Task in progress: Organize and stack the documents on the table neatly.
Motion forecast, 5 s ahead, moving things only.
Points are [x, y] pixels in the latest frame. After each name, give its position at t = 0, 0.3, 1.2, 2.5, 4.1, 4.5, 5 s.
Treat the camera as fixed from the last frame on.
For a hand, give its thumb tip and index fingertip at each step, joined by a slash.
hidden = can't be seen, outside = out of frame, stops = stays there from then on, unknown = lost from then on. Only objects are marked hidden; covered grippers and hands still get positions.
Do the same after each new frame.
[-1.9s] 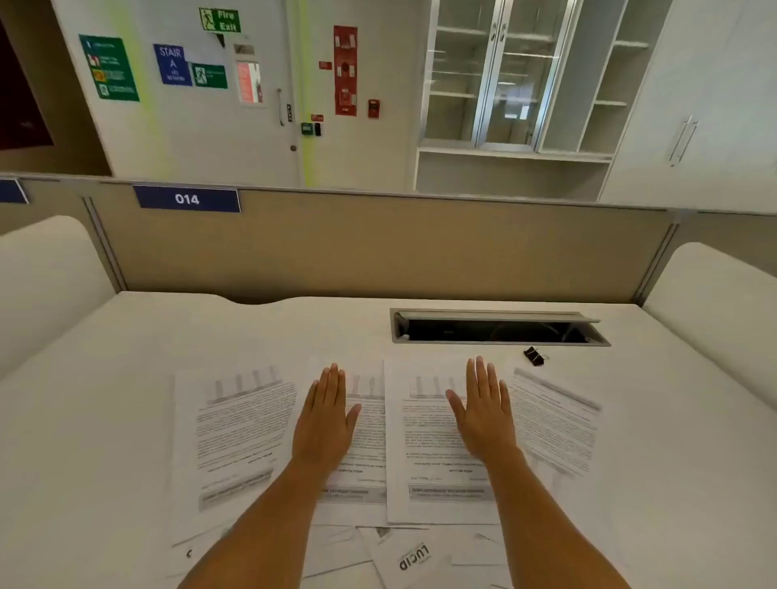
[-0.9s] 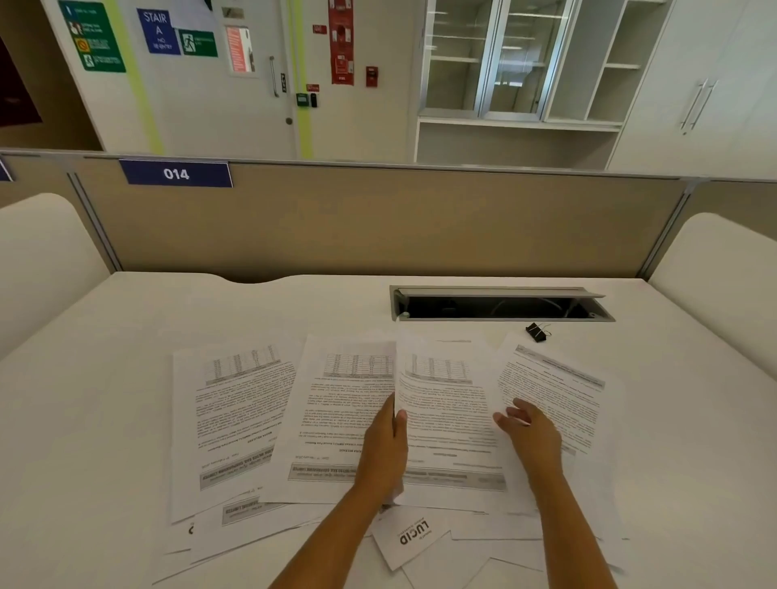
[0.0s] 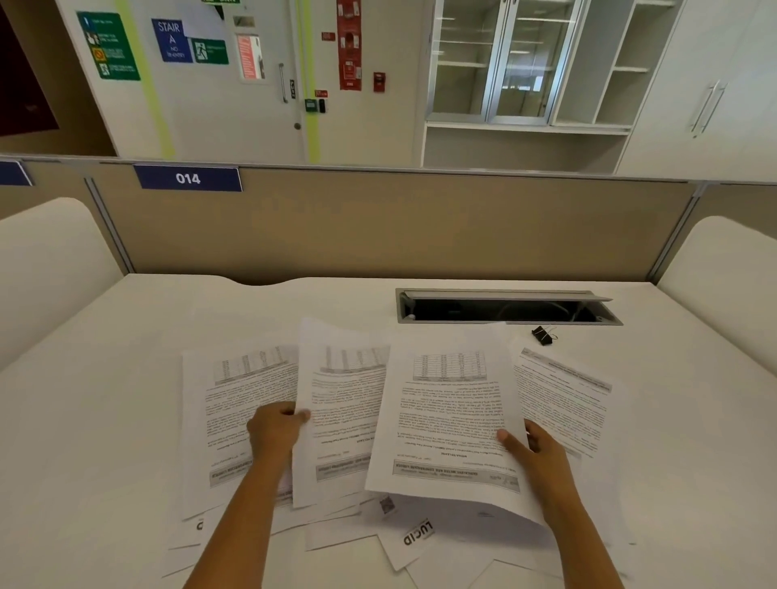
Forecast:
stack of printed documents: [452, 419] [452, 422] [440, 436] [439, 434] [438, 438] [442, 435] [440, 465]
printed sheet with table: [346, 413] [292, 323] [440, 436] [439, 434] hidden hidden hidden
printed sheet with table: [240, 413] [240, 413] [240, 413] [237, 341] [438, 437] [443, 435] [440, 465]
bunch of printed sheets: [255, 515] [255, 515] [255, 515] [255, 515] [253, 394] [293, 402] [348, 414]
left hand: [309, 414]/[309, 414] [226, 336]/[219, 331] [271, 404]/[236, 393] [175, 347]/[180, 344] [161, 387]/[156, 391] unknown
right hand: [499, 432]/[503, 417] [501, 433]/[504, 415] [486, 445]/[491, 431] [488, 443]/[492, 428] [495, 442]/[491, 429] [495, 444]/[490, 430] [500, 435]/[488, 433]

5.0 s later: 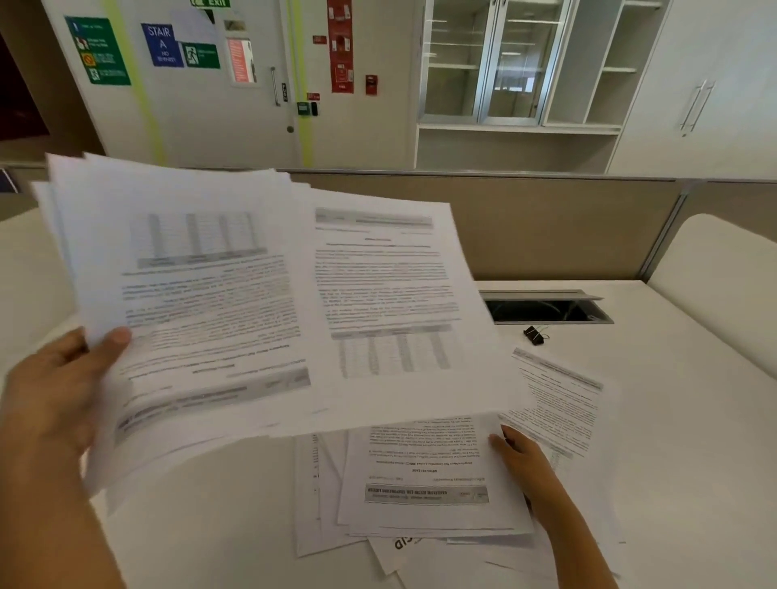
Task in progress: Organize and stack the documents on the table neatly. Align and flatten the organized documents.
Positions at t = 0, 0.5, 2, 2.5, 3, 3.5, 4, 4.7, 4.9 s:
stack of printed documents: [431, 468] [416, 436] [429, 359] [431, 366] [436, 370] [437, 353] [407, 332] [416, 414] [420, 411]
bunch of printed sheets: [338, 418] [397, 430] hidden hidden hidden hidden hidden hidden hidden
right hand: [491, 436]/[479, 435] [555, 405]/[504, 419] [469, 363]/[475, 346] [522, 271]/[507, 278] [481, 370]/[478, 344] [458, 385]/[462, 370] [442, 387]/[450, 363] [486, 416]/[508, 396] [486, 417]/[496, 398]

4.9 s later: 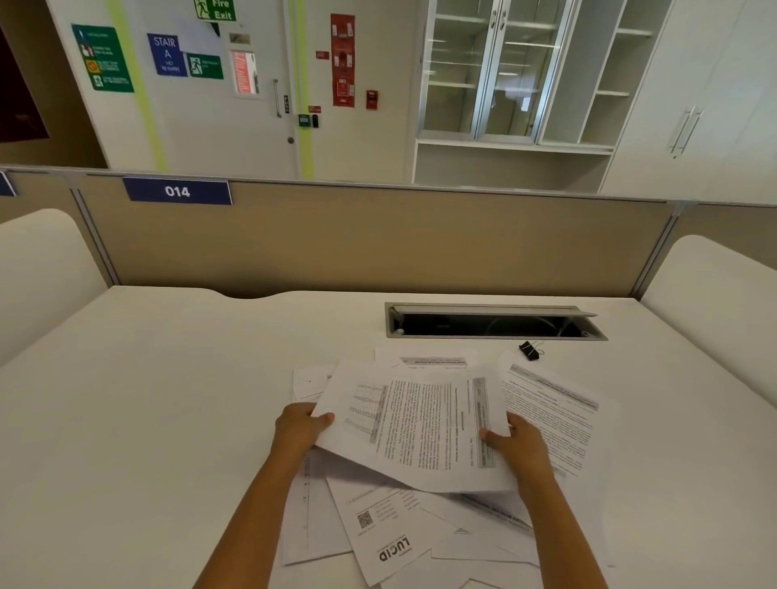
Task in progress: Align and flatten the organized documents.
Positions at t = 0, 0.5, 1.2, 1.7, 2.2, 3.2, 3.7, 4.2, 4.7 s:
stack of printed documents: [415, 425] [420, 379] [397, 330] [410, 402] [391, 426] [370, 416] [334, 382] [361, 406] [367, 417]
printed sheet with table: [555, 431] [555, 431] [555, 431] [555, 431] [534, 427] [518, 440] [512, 451] [504, 454] [550, 381]
left hand: [330, 415]/[324, 407] [337, 373]/[334, 363] [338, 380]/[333, 373] [340, 421]/[331, 404] [336, 424]/[336, 413] [314, 421]/[311, 409] [293, 417]/[291, 405] [306, 419]/[302, 406] [310, 423]/[315, 408]
right hand: [481, 432]/[491, 413] [486, 403]/[492, 389] [469, 392]/[474, 383] [451, 411]/[457, 388] [510, 439]/[549, 432] [575, 458]/[587, 448] [544, 482]/[615, 498] [548, 485]/[596, 475] [623, 383]/[642, 364]

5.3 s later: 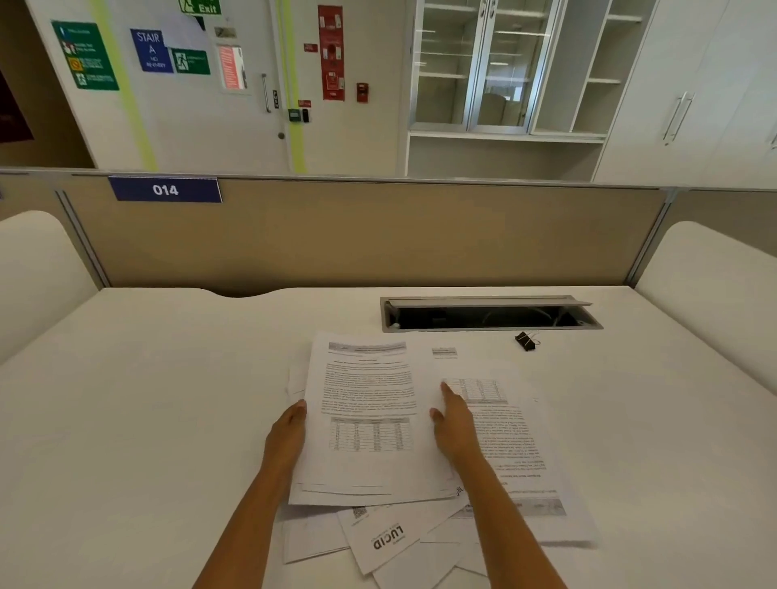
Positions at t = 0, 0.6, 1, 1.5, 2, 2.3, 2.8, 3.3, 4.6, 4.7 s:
stack of printed documents: [370, 415] [288, 355] [297, 358] [306, 362] [345, 382] [348, 424] [367, 423] [367, 417] [367, 399] [377, 393]
printed sheet with table: [370, 415] [288, 356] [297, 358] [306, 362] [345, 382] [345, 406] hidden hidden hidden hidden
sheet with LUCID logo: [386, 531] [393, 462] [436, 432] [476, 451] [550, 380] [454, 346] [364, 416] [364, 409] hidden hidden
printed sheet with table: [443, 358] [443, 358] [443, 358] [443, 358] [443, 358] [443, 358] [443, 358] [450, 409] [366, 399] [375, 393]
left hand: [303, 403]/[304, 403] [280, 414]/[280, 404] [280, 414]/[281, 405] [283, 414]/[282, 404] [294, 416]/[286, 404] [302, 421]/[306, 406] [291, 402]/[299, 408] [301, 420]/[304, 408] [311, 409]/[310, 393] [316, 399]/[316, 383]
right hand: [433, 409]/[446, 383] [433, 459]/[470, 431] [491, 435]/[496, 435] [525, 472]/[572, 466] [619, 383]/[631, 375] [516, 369]/[530, 360] [435, 425]/[437, 404] [479, 442]/[495, 432] [437, 405]/[460, 391] [434, 397]/[448, 387]

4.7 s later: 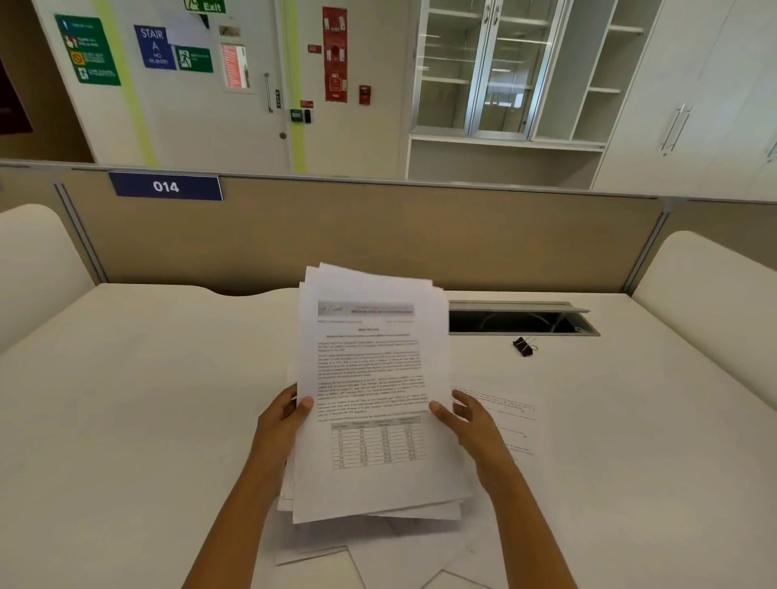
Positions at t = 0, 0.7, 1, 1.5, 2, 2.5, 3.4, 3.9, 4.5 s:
stack of printed documents: [374, 395] [402, 365] [400, 367] [402, 367] [400, 366] [404, 346] [389, 420] [390, 419] [402, 368]
printed sheet with table: [374, 395] [401, 365] [395, 368] [397, 366] [396, 367] [403, 344] [390, 419] [391, 418] [402, 366]
left hand: [313, 400]/[313, 383] [343, 301]/[339, 302] [310, 282]/[333, 317] [326, 283]/[336, 318] [368, 356]/[359, 336] [360, 362]/[356, 348] [310, 415]/[286, 395] [297, 405]/[288, 405] [330, 377]/[324, 357]
right hand: [431, 401]/[446, 390] [464, 312]/[458, 314] [500, 266]/[471, 304] [479, 279]/[470, 295] [430, 376]/[430, 354] [426, 392]/[426, 378] [437, 426]/[467, 409] [452, 425]/[478, 406] [460, 393]/[467, 388]

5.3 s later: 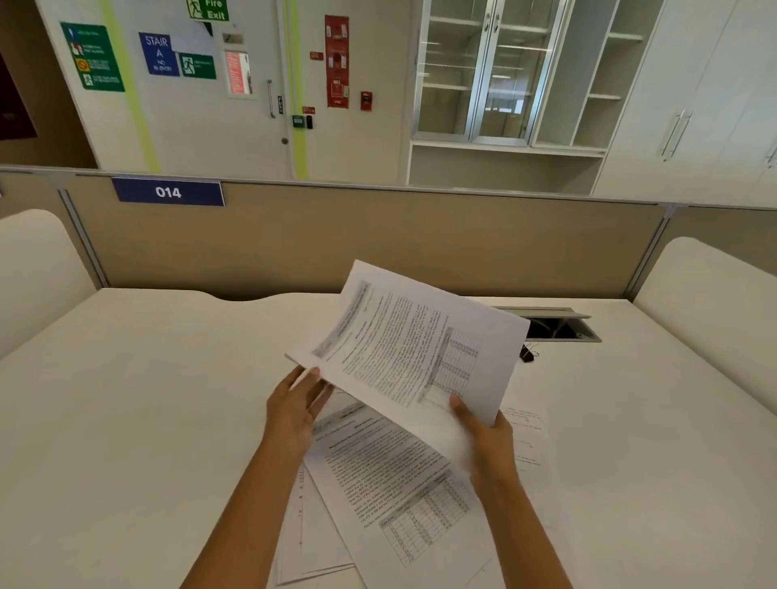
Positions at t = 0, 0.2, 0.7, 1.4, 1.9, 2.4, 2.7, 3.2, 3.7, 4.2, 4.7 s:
stack of printed documents: [413, 355] [393, 354] [406, 389] [469, 387] [467, 390] [466, 392] [457, 413] [412, 460] [410, 446] [408, 443] [404, 419]
printed sheet with table: [413, 355] [393, 354] [406, 389] [469, 387] [467, 390] [466, 392] [457, 413] hidden hidden hidden hidden
bunch of printed sheets: [395, 486] [395, 486] [395, 486] [379, 465] [377, 467] [295, 382] [322, 342] [417, 444] [413, 444] [410, 441] [407, 419]
left hand: [320, 371]/[319, 362] [373, 392]/[366, 371] [370, 393]/[368, 370] [347, 428]/[310, 396] [328, 437]/[306, 426] [211, 374]/[206, 366] [237, 351]/[235, 342] [338, 423]/[342, 417] [362, 418]/[356, 417] [364, 424]/[346, 425] [354, 423]/[349, 400]
right hand: [446, 397]/[460, 389] [419, 406]/[432, 396] [471, 428]/[474, 409] [524, 437]/[533, 424] [523, 439]/[533, 426] [523, 443]/[531, 427] [511, 447]/[516, 432] [469, 469]/[465, 468] [504, 427]/[480, 426] [489, 456]/[492, 433] [456, 441]/[468, 425]

